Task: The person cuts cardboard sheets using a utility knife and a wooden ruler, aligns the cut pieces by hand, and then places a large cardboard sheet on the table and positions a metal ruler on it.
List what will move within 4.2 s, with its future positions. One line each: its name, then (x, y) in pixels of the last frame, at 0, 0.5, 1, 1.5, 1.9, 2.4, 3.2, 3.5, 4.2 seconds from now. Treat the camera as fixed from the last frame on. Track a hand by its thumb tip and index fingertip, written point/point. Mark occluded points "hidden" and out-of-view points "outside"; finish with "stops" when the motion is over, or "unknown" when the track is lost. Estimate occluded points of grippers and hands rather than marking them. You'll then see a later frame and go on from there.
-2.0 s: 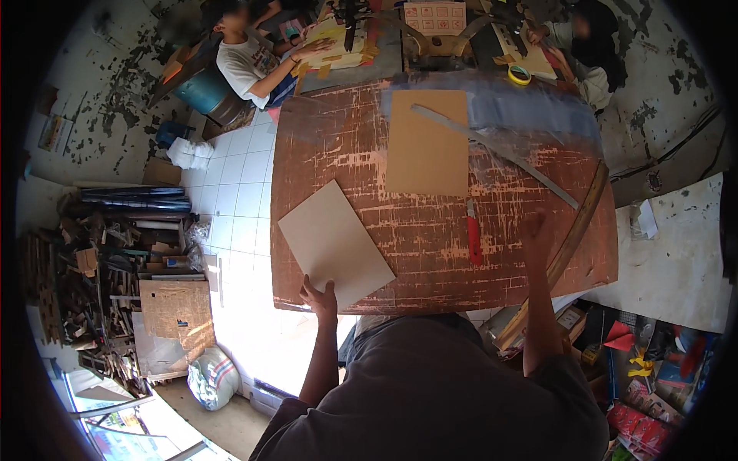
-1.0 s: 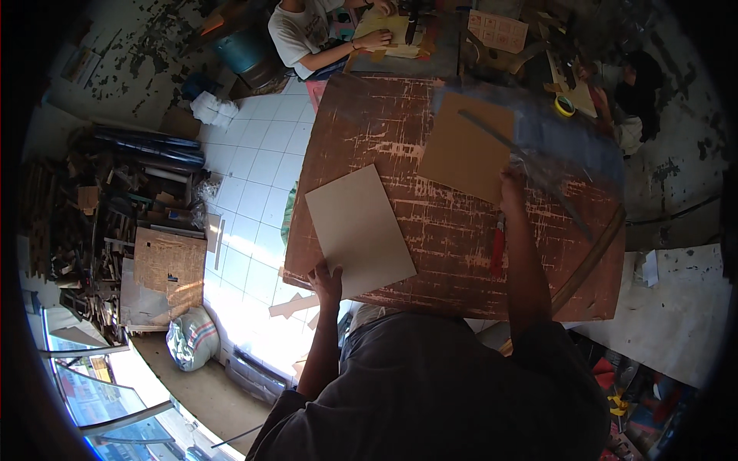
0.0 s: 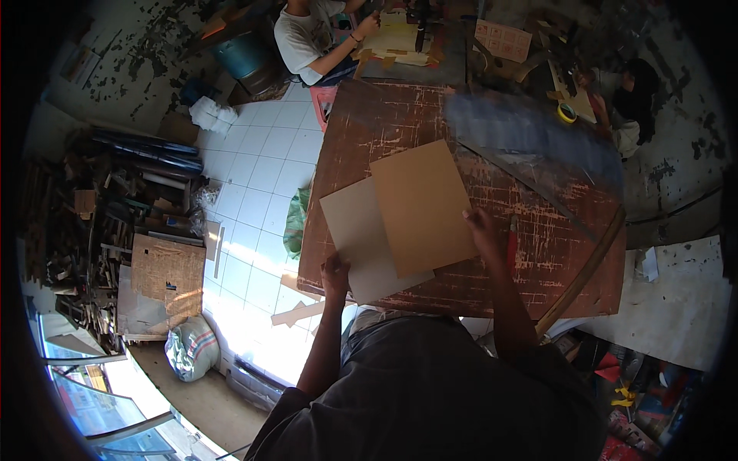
brown cardboard sheet: (424, 207) (443, 202) (370, 234) stops
right hand: (465, 211)/(466, 214) (485, 214)/(488, 217) (419, 241)/(420, 230) (427, 237)/(426, 232) (422, 234)/(419, 235) (415, 241)/(411, 240) (416, 234)/(408, 236) (416, 236)/(407, 235) (417, 234)/(409, 230)

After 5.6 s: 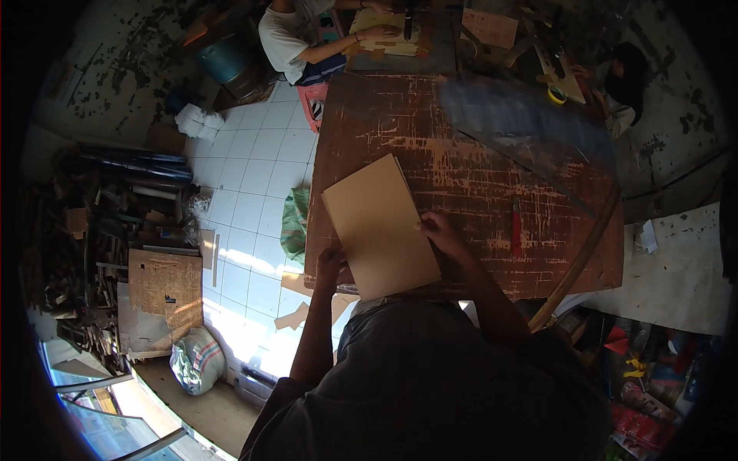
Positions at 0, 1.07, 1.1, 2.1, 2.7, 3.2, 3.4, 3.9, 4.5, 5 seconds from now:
grey cardboard sheet: hidden hidden hidden hidden hidden (461, 208) (493, 202) (504, 203) stops
right hand: (417, 226)/(418, 223) (421, 221)/(415, 224) (422, 221)/(416, 223) (419, 215)/(416, 218) (417, 218)/(416, 220) (501, 187)/(498, 187) (533, 182)/(532, 177) (456, 216)/(456, 210) (421, 234)/(424, 225) (421, 233)/(425, 233)

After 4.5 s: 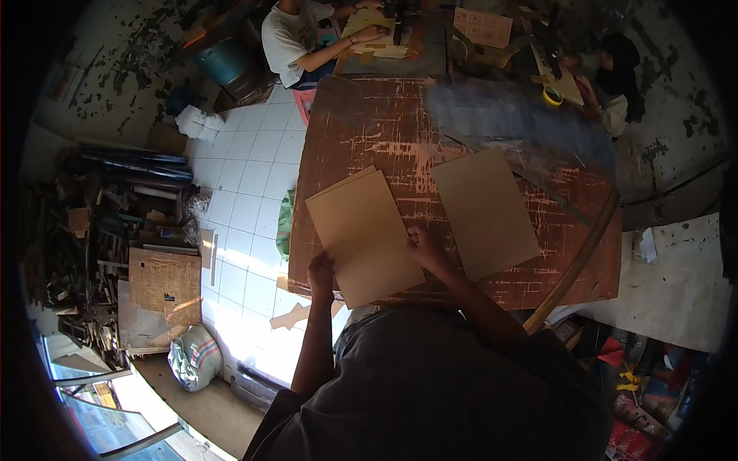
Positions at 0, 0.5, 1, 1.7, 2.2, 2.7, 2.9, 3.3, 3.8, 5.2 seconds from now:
brown cardboard sheet: (364, 239) (370, 242) (366, 215) (365, 228) (371, 235) (368, 206) (372, 206) (362, 212) (366, 217) (365, 237)
left hand: (331, 259)/(328, 251) (335, 251)/(335, 250) (324, 235)/(318, 222) (324, 240)/(322, 237) (339, 248)/(331, 244) (342, 234)/(341, 226) (332, 210)/(336, 203) (318, 217)/(324, 218) (321, 221)/(306, 202) (322, 254)/(319, 243)
right hand: (406, 241)/(410, 231) (405, 239)/(410, 239) (410, 214)/(410, 207) (403, 222)/(405, 212) (406, 230)/(406, 223) (405, 215)/(404, 203) (405, 177)/(402, 164) (398, 192)/(399, 167) (402, 194)/(401, 171) (413, 230)/(407, 220)

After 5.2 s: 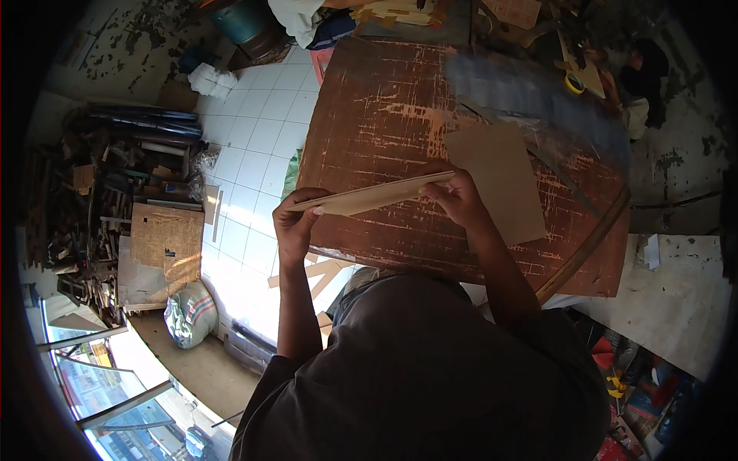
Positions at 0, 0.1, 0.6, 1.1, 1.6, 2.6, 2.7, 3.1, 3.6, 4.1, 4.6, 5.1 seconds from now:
brown cardboard sheet: (370, 196) (369, 196) (372, 195) (376, 197) (382, 196) (298, 225) (269, 261) (292, 357) (323, 365) (323, 365) hidden hidden
left hand: (324, 206)/(322, 195) (319, 204)/(320, 193) (318, 207)/(323, 199) (325, 205)/(325, 204) (326, 208)/(328, 201) (275, 270)/(285, 264) (257, 303)/(265, 295) (287, 390)/(296, 385) (294, 391)/(289, 399) (339, 339)/(354, 337) (350, 343)/(361, 332) (355, 356)/(359, 348)
right hand: (420, 189)/(415, 179) (424, 183)/(416, 173) (429, 176)/(417, 173) (425, 177)/(424, 175) (426, 176)/(427, 178) (352, 210)/(350, 222) (350, 211)/(352, 222) (366, 209)/(373, 217) (367, 207)/(375, 213) (382, 210)/(386, 213) (392, 211)/(395, 215) (390, 216)/(394, 220)

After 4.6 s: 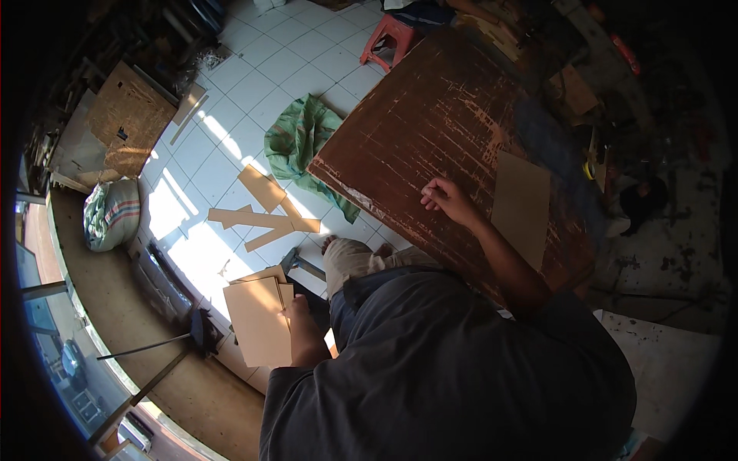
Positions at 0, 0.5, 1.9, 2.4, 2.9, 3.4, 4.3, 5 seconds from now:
stack of brown cardboard sheets: (261, 319) (258, 328) (233, 253) (542, 159) (522, 174) (513, 171) (500, 166) (551, 170)
left hand: (284, 317)/(298, 309) (282, 334)/(286, 326) (218, 289)/(213, 279) (395, 181)/(390, 155) (424, 176)/(433, 152) (429, 174)/(427, 144) (436, 174)/(407, 124) (473, 161)/(438, 115)
right hand: (428, 188)/(426, 194) (423, 193)/(423, 198) (431, 180)/(427, 185) (529, 179)/(510, 145) (513, 203)/(512, 188) (503, 199)/(502, 184) (473, 202)/(478, 180) (511, 198)/(516, 177)

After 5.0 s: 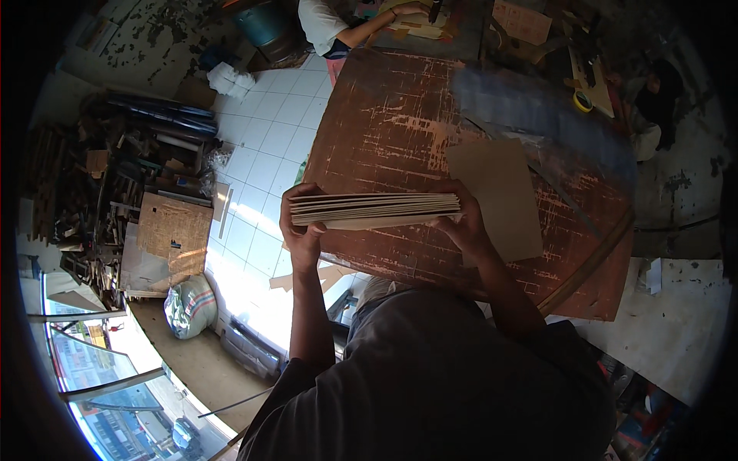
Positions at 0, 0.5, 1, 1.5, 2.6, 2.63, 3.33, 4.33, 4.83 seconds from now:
stack of brown cardboard sheets: (376, 210) (374, 209) (373, 210) (372, 211) (373, 209) (373, 209) (372, 200) (376, 187) (366, 168)
left hand: (323, 228)/(312, 187) (321, 217)/(313, 197) (309, 206)/(313, 206) (310, 202)/(312, 210) (339, 224)/(334, 200) (340, 224)/(335, 200) (352, 217)/(349, 206) (337, 209)/(352, 206) (333, 201)/(342, 190)
right hand: (428, 218)/(431, 191) (422, 208)/(427, 194) (421, 209)/(427, 197) (438, 197)/(432, 202) (420, 213)/(425, 192) (420, 214)/(426, 193) (417, 217)/(420, 193) (451, 191)/(425, 201) (408, 218)/(405, 199)

